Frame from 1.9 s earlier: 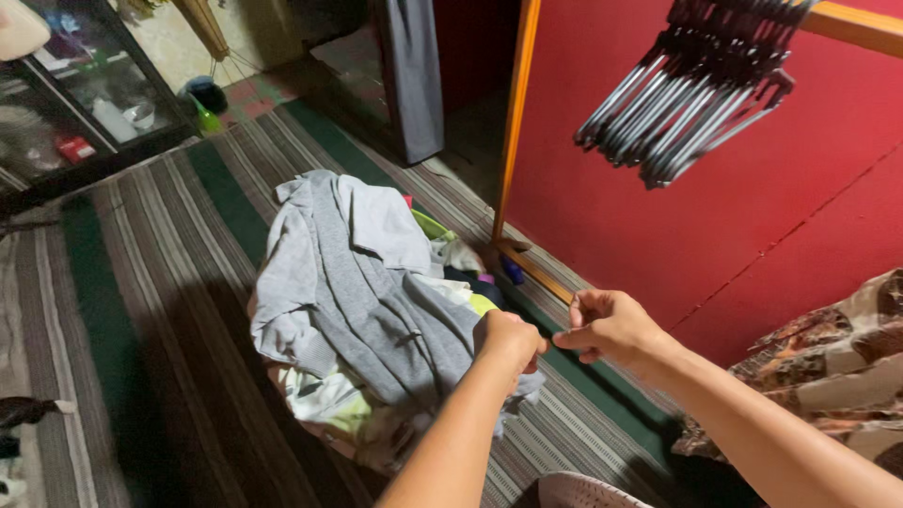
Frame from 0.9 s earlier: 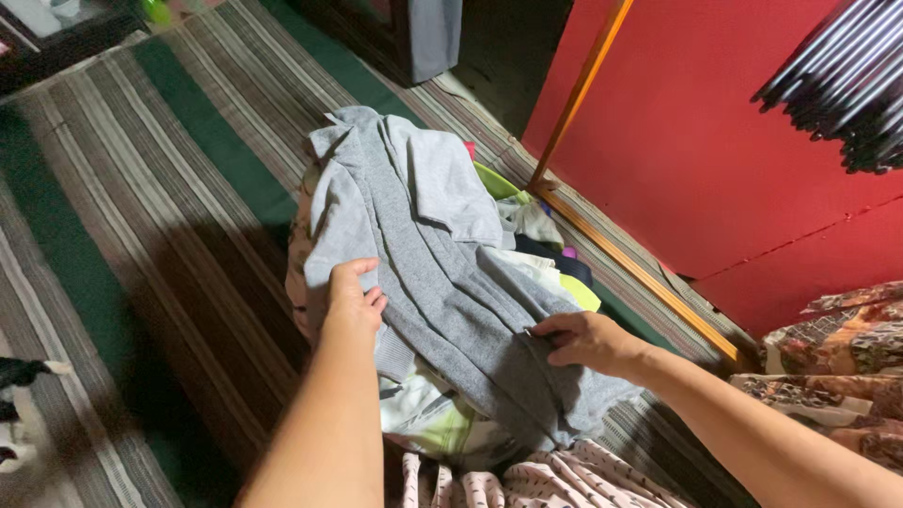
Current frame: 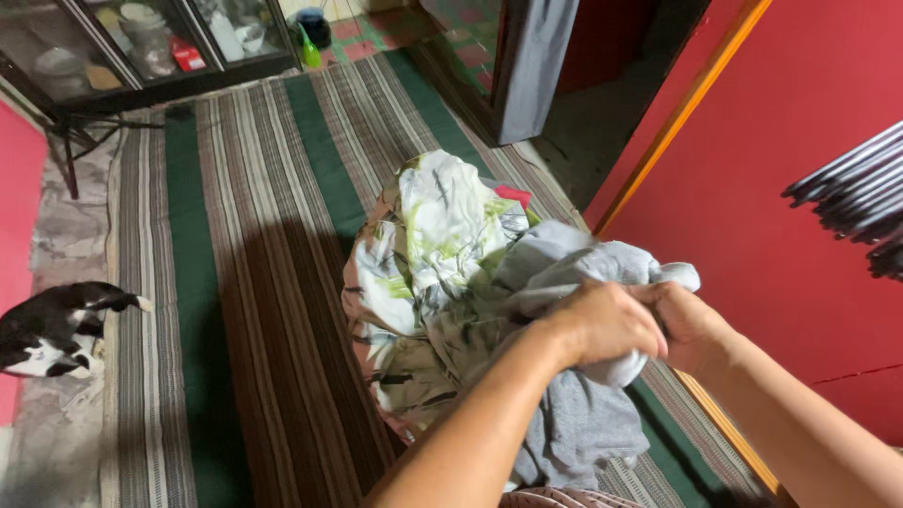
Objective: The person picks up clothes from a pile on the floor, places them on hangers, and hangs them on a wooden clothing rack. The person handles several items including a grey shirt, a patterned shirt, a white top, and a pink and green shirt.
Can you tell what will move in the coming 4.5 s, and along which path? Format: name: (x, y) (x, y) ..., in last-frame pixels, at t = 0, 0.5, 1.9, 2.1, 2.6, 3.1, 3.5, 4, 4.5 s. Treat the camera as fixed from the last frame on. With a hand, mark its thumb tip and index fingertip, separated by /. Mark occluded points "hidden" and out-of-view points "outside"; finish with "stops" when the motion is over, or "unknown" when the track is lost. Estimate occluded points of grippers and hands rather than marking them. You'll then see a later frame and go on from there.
grey shirt: (578, 325) (851, 383) outside outside outside outside outside outside outside
left hand: (652, 341)/(653, 343) (755, 290)/(794, 206) outside outside (827, 378)/(838, 353) (794, 272)/(776, 273) outside outside outside
right hand: (618, 289)/(593, 292) outside outside outside outside outside outside outside outside

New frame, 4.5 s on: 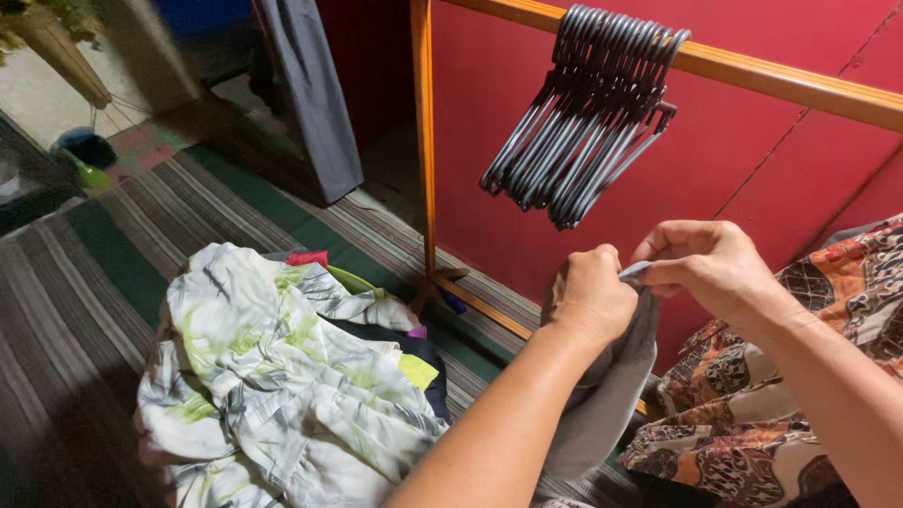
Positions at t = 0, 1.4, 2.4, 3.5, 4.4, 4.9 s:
grey shirt: (614, 388) (526, 382) (531, 367) (586, 415) (564, 328) (640, 369)
dark grey plastic hanger: hidden (682, 291) (722, 285) (753, 346) (711, 345) (726, 341)
left hand: (623, 284)/(617, 273) (523, 281)/(523, 278) (548, 249)/(551, 247) (596, 282)/(599, 285) (699, 303)/(685, 305) (694, 325)/(692, 291)
right hand: (646, 271)/(639, 265) (714, 342)/(713, 343) (898, 341)/(873, 372) (767, 344)/(770, 372) (718, 363)/(721, 363) (715, 376)/(720, 351)

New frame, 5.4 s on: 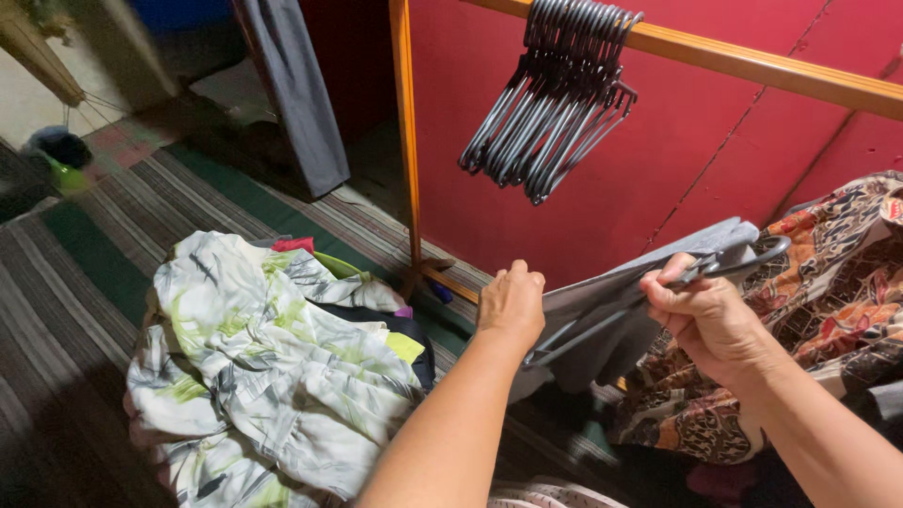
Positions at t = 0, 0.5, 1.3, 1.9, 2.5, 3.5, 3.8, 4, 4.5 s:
grey shirt: (621, 317) (582, 330) (582, 318) (611, 322) (607, 318) (592, 316) (585, 312) (588, 311) (585, 318)
dark grey plastic hanger: (677, 282) (668, 254) (676, 256) (677, 249) (679, 254) (640, 234) (635, 233) (636, 232) (622, 232)
left hand: (527, 302)/(536, 295) (525, 285)/(530, 282) (542, 275)/(542, 265) (627, 265)/(628, 262) (578, 268)/(564, 273) (584, 264)/(585, 245) (580, 257)/(580, 236) (577, 258)/(579, 237) (544, 245)/(567, 229)
right hand: (655, 286)/(671, 279) (666, 234)/(674, 239) (695, 228)/(692, 233) (645, 246)/(646, 248) (669, 234)/(664, 238) (655, 255)/(662, 255) (671, 270)/(681, 257) (677, 285)/(700, 269) (695, 285)/(699, 274)

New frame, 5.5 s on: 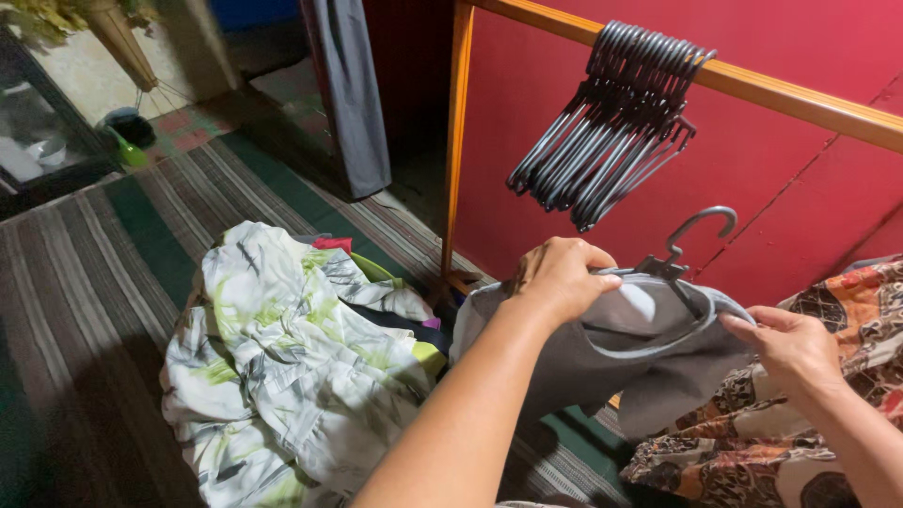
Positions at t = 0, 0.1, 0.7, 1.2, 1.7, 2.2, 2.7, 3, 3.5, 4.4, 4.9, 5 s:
grey shirt: (621, 367) (611, 363) (615, 376) (619, 369) (630, 372) (633, 386) (616, 376) (614, 348) (703, 343) (795, 401) (744, 371) (744, 371)
dark grey plastic hanger: (659, 275) (655, 275) (685, 278) (726, 276) (731, 280) (702, 276) (693, 240) (703, 229) (795, 237) outside outside outside
left hand: (618, 284)/(615, 272) (611, 279)/(610, 267) (637, 280)/(634, 270) (544, 288)/(551, 272) (525, 265)/(540, 260) (669, 286)/(670, 272) (663, 252)/(666, 238) (678, 245)/(681, 233) (760, 279)/(769, 268) outside (686, 314)/(696, 312) (635, 321)/(644, 319)
right hand: (730, 323)/(743, 317) (740, 324)/(745, 321) (745, 321)/(739, 291) (746, 299)/(744, 286) (753, 304)/(757, 284) (724, 300)/(727, 287) (771, 329)/(790, 318) (776, 384)/(774, 382) (678, 345)/(679, 339) outside (873, 324)/outside (795, 320)/(841, 287)

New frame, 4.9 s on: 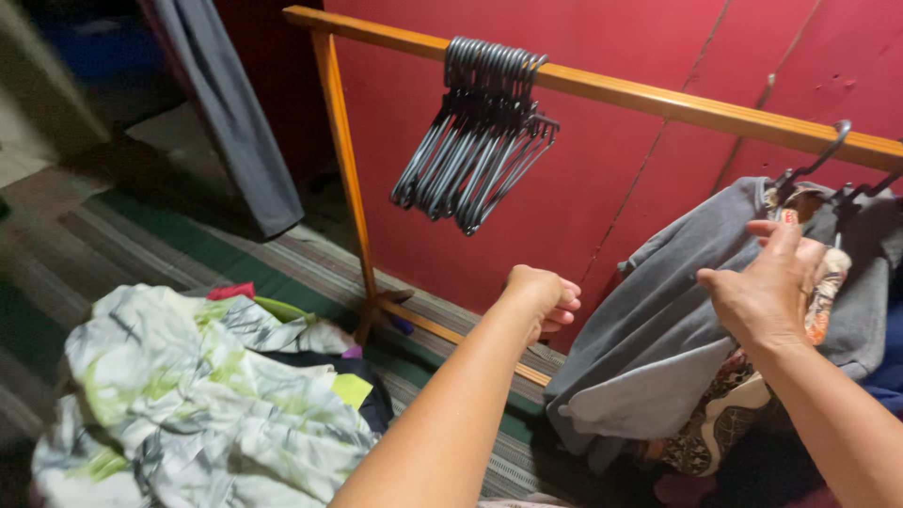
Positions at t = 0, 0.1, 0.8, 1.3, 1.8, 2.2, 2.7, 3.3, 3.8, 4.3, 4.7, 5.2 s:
white and green patterned garment: (198, 402) (198, 402) (198, 402) (194, 420) (163, 430) (266, 422) (460, 368) (582, 323) (578, 316) (542, 335) (522, 369) (529, 361)
left hand: (570, 296)/(578, 292) (531, 311)/(539, 308) (274, 436)/(266, 447) (274, 437)/(266, 449) (371, 337)/(360, 342) (429, 336)/(436, 338) (438, 273)/(452, 268) (589, 304)/(604, 267) (603, 267)/(609, 262) (574, 309)/(562, 283) (557, 323)/(557, 301) (553, 310)/(553, 293)
right hand: (706, 272)/(758, 231) (652, 281)/(678, 246) (426, 373)/(424, 370) (404, 379)/(404, 376) (387, 280)/(375, 315) (422, 314)/(405, 321) (550, 297)/(517, 307) (652, 238)/(621, 267) (672, 255)/(656, 279) (623, 272)/(661, 244) (556, 306)/(555, 294) (565, 308)/(562, 293)

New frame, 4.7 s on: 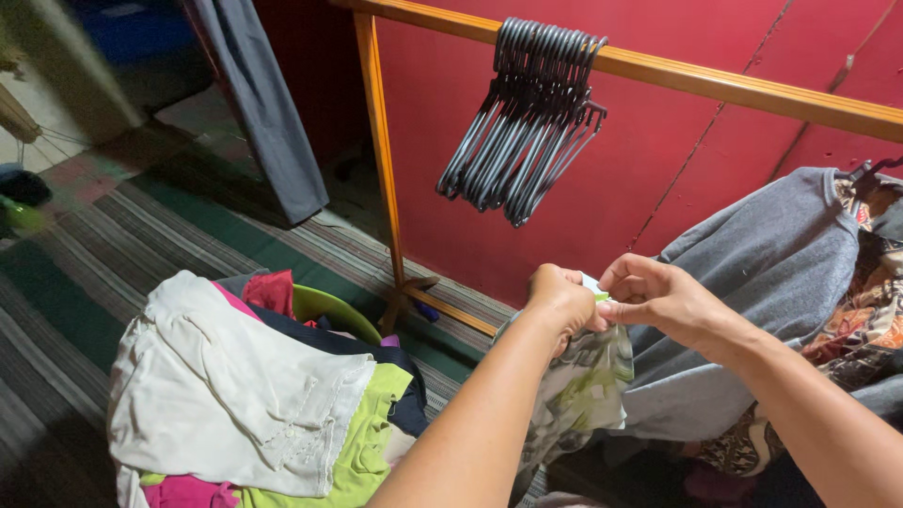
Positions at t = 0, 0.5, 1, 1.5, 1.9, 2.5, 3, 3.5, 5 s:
white and green patterned garment: (578, 381) (583, 376) (595, 368) (604, 388) (622, 395) (594, 410) (615, 373) (614, 375) (620, 318)
left hand: (600, 324)/(599, 302) (595, 312)/(596, 293) (614, 311)/(610, 287) (626, 317)/(627, 295) (658, 333)/(654, 338) (563, 350)/(558, 335) (673, 319)/(667, 325) (646, 256)/(659, 241) (626, 302)/(615, 293)
right hand: (602, 309)/(599, 296) (610, 311)/(606, 294) (629, 313)/(624, 298) (639, 312)/(651, 315) (654, 328)/(654, 330) (615, 359)/(620, 349) (664, 370)/(635, 402) (681, 479)/(690, 497) (695, 238)/(679, 254)

